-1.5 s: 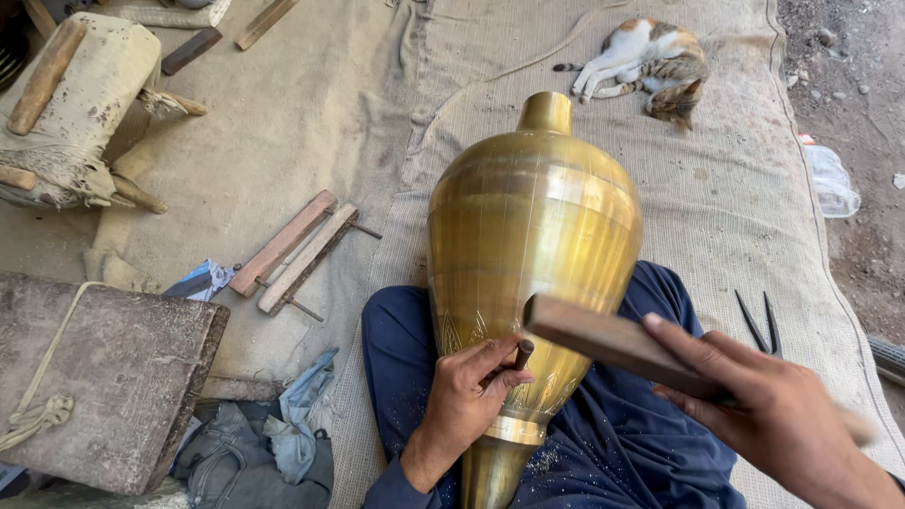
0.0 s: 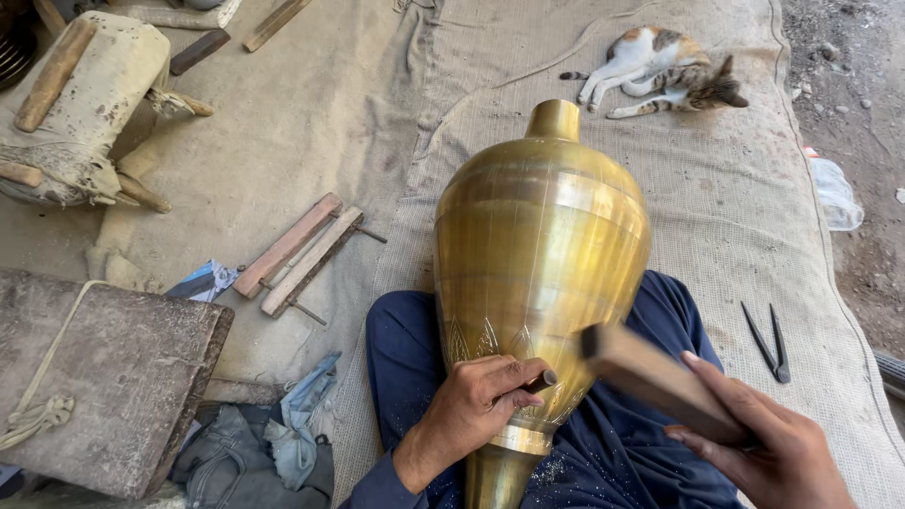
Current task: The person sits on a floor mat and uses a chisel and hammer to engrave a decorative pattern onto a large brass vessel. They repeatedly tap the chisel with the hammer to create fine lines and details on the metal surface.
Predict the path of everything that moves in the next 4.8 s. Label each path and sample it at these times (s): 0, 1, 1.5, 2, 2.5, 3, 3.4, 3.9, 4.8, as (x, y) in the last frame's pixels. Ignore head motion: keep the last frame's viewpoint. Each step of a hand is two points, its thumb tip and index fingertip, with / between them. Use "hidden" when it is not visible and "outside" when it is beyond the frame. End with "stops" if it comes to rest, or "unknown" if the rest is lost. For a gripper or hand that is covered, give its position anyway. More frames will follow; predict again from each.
small metal chisel: (533, 385) (539, 396) (539, 398) (497, 362) (518, 367) (502, 384) (511, 378) (514, 368) (532, 375)
wooden bar mallet: (693, 400) (692, 431) (697, 428) (683, 406) (674, 384) (663, 390) (666, 394) (664, 377) (680, 408)
left hand: (539, 401)/(552, 365) (540, 409)/(553, 373) (541, 418)/(557, 380) (512, 371)/(507, 337) (532, 384)/(525, 331) (525, 381)/(517, 357) (526, 388)/(512, 344) (529, 380)/(508, 335) (537, 390)/(546, 343)
right hand: (681, 441)/(687, 356) (700, 469)/(691, 397) (691, 469)/(700, 393) (670, 452)/(682, 364) (692, 436)/(667, 359) (694, 432)/(631, 368) (701, 445)/(639, 381) (693, 435)/(662, 346) (700, 462)/(697, 365)

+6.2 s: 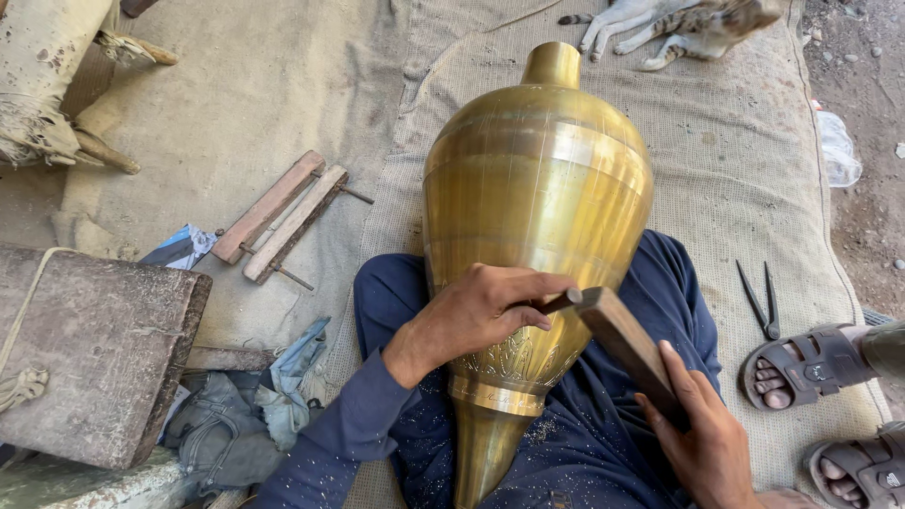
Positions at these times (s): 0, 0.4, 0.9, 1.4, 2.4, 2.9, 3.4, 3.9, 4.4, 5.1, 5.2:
small metal chisel: (552, 305) (568, 321) (556, 308) (536, 300) (489, 304) (485, 321) (528, 303) (566, 320) (556, 313) stops
wooden bar mallet: (646, 361) (673, 372) (693, 353) (703, 316) (661, 306) (621, 311) (662, 337) (701, 385) (692, 388) (688, 340) (683, 348)
left hand: (547, 326)/(574, 281) (554, 333)/(602, 306) (551, 326)/(580, 288) (538, 319)/(545, 274) (514, 311)/(483, 284) (515, 310)/(500, 291) (541, 319)/(534, 273) (560, 338)/(591, 305) (555, 333)/(574, 295) (550, 333)/(572, 288) (548, 335)/(567, 292)
right hand: (634, 401)/(666, 342) (658, 405)/(696, 361) (674, 404)/(719, 343) (686, 373)/(730, 296) (658, 349)/(620, 278) (664, 366)/(609, 298) (699, 398)/(682, 320) (692, 440)/(730, 373) (675, 442)/(721, 378) (676, 388)/(711, 318) (677, 395)/(706, 322)

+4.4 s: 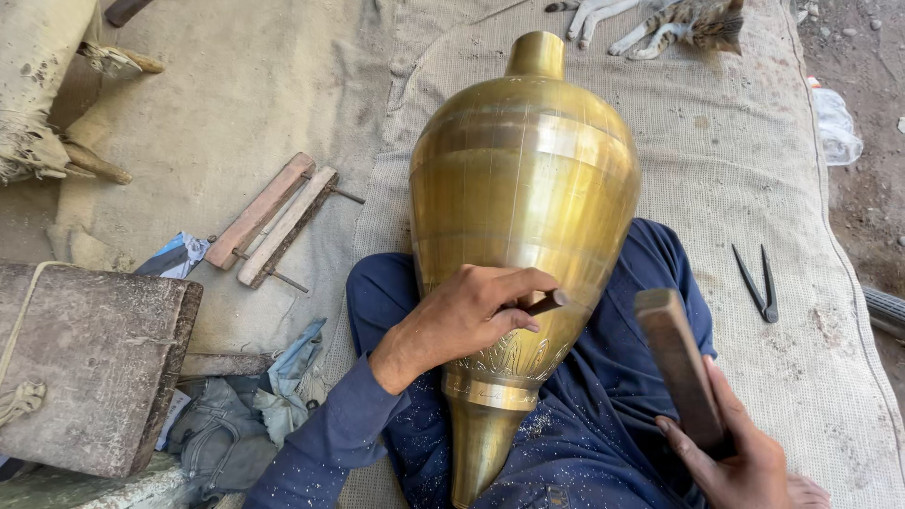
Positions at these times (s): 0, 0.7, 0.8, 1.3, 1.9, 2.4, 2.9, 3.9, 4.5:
small metal chisel: (540, 305) (536, 306) (533, 305) (530, 304) (530, 303) (514, 291) (520, 295) (458, 296) (470, 287)
wooden bar mallet: (686, 375) (677, 327) (672, 335) (693, 313) (673, 321) (666, 323) (662, 318) (636, 277) (582, 269)
left hand: (540, 325)/(558, 286) (534, 326)/(555, 280) (533, 327)/(550, 283) (529, 326)/(543, 281) (530, 327)/(541, 281) (522, 312)/(522, 269) (528, 319)/(525, 267) (481, 299)/(451, 272) (491, 296)/(468, 262)
right hand: (670, 430)/(714, 364) (666, 376)/(699, 304) (668, 382)/(694, 308) (677, 374)/(711, 288) (668, 381)/(708, 297) (667, 379)/(702, 297) (683, 386)/(681, 301) (631, 315)/(597, 250) (608, 308)/(537, 237)

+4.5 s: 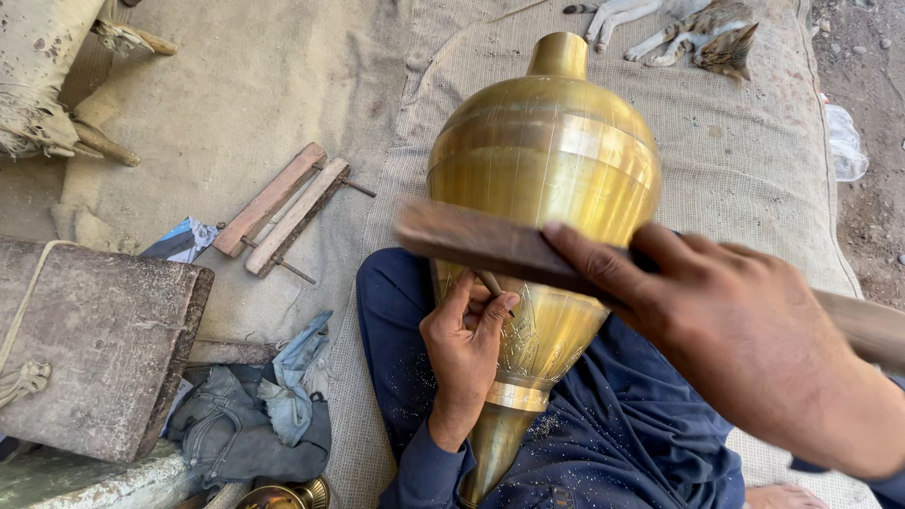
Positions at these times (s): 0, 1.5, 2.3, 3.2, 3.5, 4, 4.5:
small metal chisel: (492, 286) (550, 306) (512, 289) (492, 276) (503, 275) (519, 274) (530, 281)
wooden bar mallet: (615, 271) (736, 345) (667, 282) (615, 232) (642, 263) (658, 266) (676, 274)
left hand: (513, 295)/(492, 260) (537, 315)/(575, 285) (529, 303)/(519, 267) (514, 287)/(488, 257) (520, 288)/(498, 248) (533, 298)/(520, 251) (540, 302)/(531, 256)
right hand: (639, 313)/(571, 237) (670, 363)/(704, 332) (693, 336)/(658, 248) (649, 283)/(623, 192) (685, 300)/(633, 239) (664, 318)/(659, 226) (682, 336)/(689, 233)

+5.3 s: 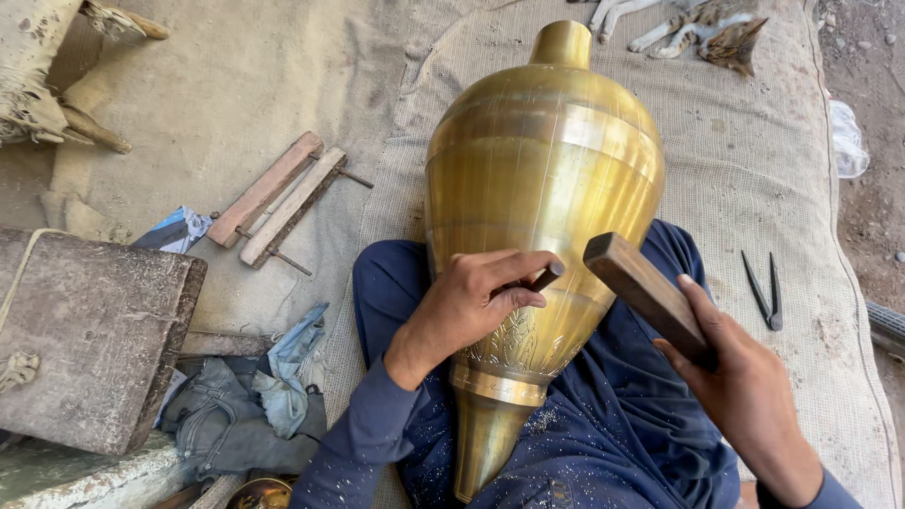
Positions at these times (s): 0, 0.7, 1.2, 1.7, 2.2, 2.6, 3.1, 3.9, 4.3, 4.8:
small metal chisel: (542, 280) (560, 294) (530, 271) (500, 267) (563, 278) (568, 282) (550, 274) (503, 281) (514, 281) (549, 279)
wooden bar mallet: (665, 311) (699, 326) (679, 274) (684, 281) (692, 305) (697, 302) (744, 274) (628, 269) (647, 279) (718, 312)
left hand: (546, 302)/(557, 258) (553, 309)/(586, 275) (537, 291)/(531, 242) (516, 280)/(498, 242) (558, 304)/(583, 256) (557, 295)/(586, 259) (555, 296)/(557, 251) (522, 286)/(496, 257) (530, 289)/(512, 255) (556, 299)/(556, 254)
right hand: (661, 348)/(689, 273) (674, 357)/(712, 304) (704, 331)/(699, 250) (692, 332)/(677, 260) (669, 348)/(719, 276) (696, 354)/(717, 291) (711, 326)/(743, 243) (684, 298)/(611, 246) (706, 312)/(638, 254) (699, 358)/(708, 272)

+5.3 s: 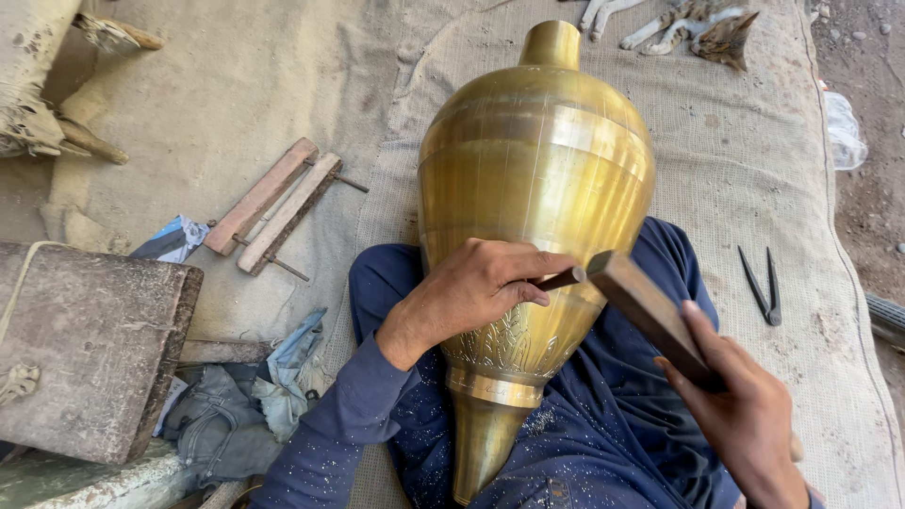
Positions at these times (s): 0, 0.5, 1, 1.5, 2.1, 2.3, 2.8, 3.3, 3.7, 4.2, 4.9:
large brass vessel: (533, 211) (533, 211) (533, 211) (533, 211) (533, 211) (533, 211) (533, 211) (533, 211) (533, 215) (529, 212) (524, 227)
small metal chisel: (556, 281) (545, 272) (506, 262) (478, 279) (492, 278) (498, 273) (531, 263) (389, 218) (384, 226) (400, 221) (387, 266)
wooden bar mallet: (672, 332) (700, 280) (655, 242) (591, 241) (614, 251) (613, 256) (689, 266) (737, 312) (708, 332) stops
left hand: (547, 301)/(578, 258) (543, 294)/(561, 250) (521, 281)/(506, 241) (500, 282)/(471, 254) (512, 280)/(496, 279) (517, 279)/(503, 269) (538, 285)/(536, 234) (402, 220)/(385, 196) (389, 226)/(403, 223) (406, 224)/(415, 224) (389, 267)/(380, 256)
right hand: (667, 375)/(690, 312) (690, 342)/(727, 262) (672, 314)/(676, 203) (657, 289)/(592, 229) (674, 284)/(587, 229) (673, 307)/(616, 236) (708, 338)/(719, 239) (717, 364)/(764, 309) (725, 338)/(739, 314) (661, 119)/(611, 128) (720, 334)/(755, 317)

